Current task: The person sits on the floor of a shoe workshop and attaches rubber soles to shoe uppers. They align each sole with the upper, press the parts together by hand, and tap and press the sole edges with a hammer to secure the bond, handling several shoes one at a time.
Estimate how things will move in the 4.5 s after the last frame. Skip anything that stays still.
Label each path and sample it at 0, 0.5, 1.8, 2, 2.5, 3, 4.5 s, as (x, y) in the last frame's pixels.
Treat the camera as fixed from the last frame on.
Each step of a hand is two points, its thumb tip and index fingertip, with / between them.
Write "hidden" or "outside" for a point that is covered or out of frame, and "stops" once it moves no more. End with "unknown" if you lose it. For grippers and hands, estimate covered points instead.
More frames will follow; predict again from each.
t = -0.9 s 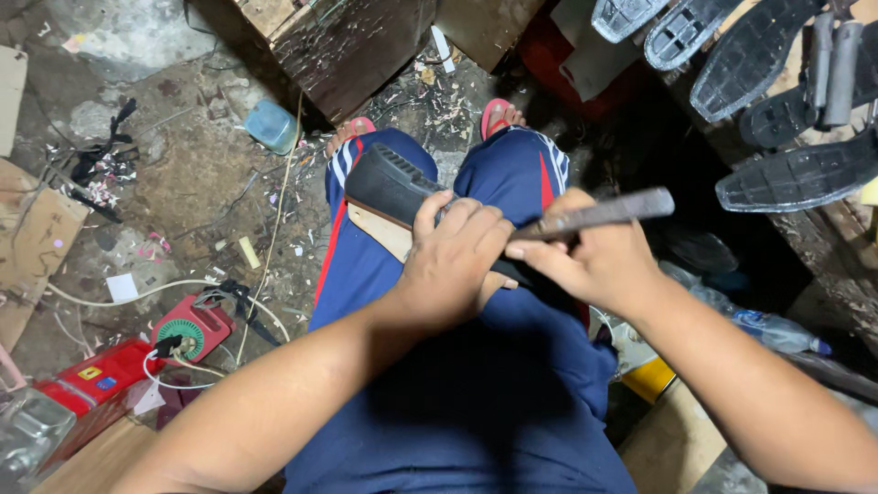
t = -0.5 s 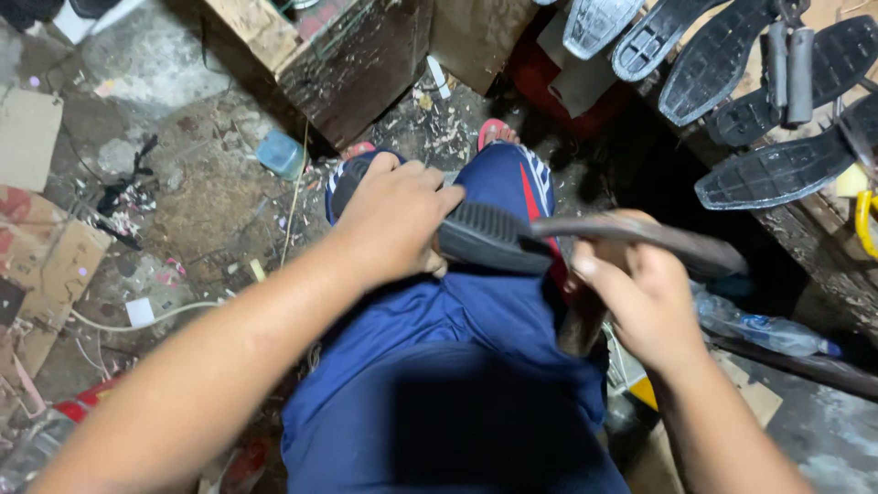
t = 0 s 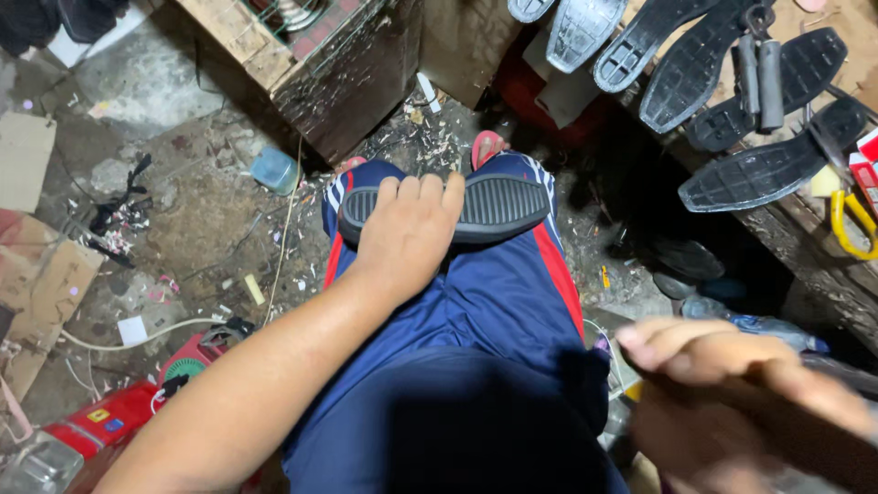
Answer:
sandal with black rubber sole and brown strap: (442, 210) (446, 212) (448, 223) (449, 226) (450, 222) (448, 214) (435, 227)
cobbler's hammer with wooden handle: (768, 419) (564, 284) (644, 256) (635, 253) (593, 246) (616, 217) (640, 310)
left hand: (440, 216)/(452, 174) (444, 216)/(459, 176) (516, 214)/(482, 198) (519, 214)/(484, 198) (388, 221)/(365, 198) (379, 209)/(358, 194) (430, 245)/(412, 197)
right hand: (603, 344)/(597, 322) (572, 317)/(595, 291) (625, 309)/(641, 304) (617, 302)/(622, 296) (579, 294)/(592, 285) (600, 281)/(613, 275) (557, 296)/(576, 266)

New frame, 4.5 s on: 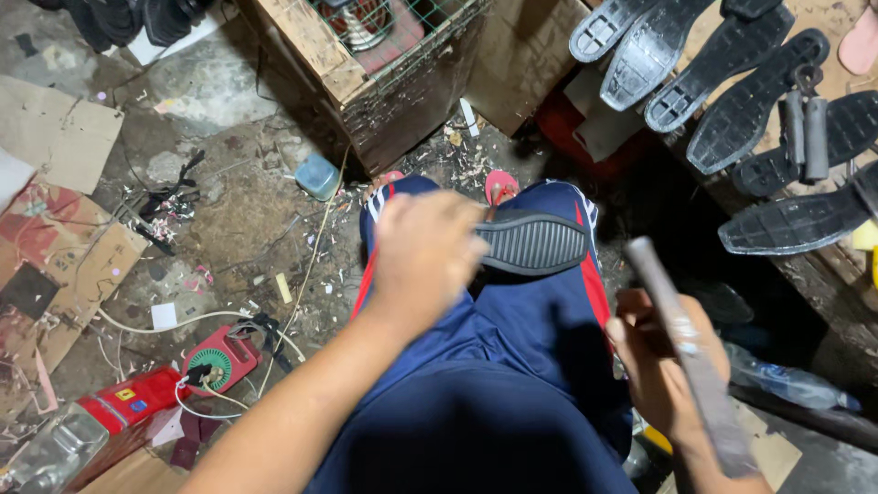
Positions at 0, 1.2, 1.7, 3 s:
sandal with black rubber sole and brown strap: (488, 243) (414, 275) stops
cobbler's hammer with wooden handle: (682, 343) (524, 320) (487, 309) (472, 288)
left hand: (481, 260)/(471, 213) (404, 193)/(407, 194) (403, 196)/(407, 208) (414, 196)/(410, 204)
right hand: (597, 322)/(618, 295) (493, 326)/(512, 307) (451, 304)/(474, 293) (434, 275)/(462, 274)

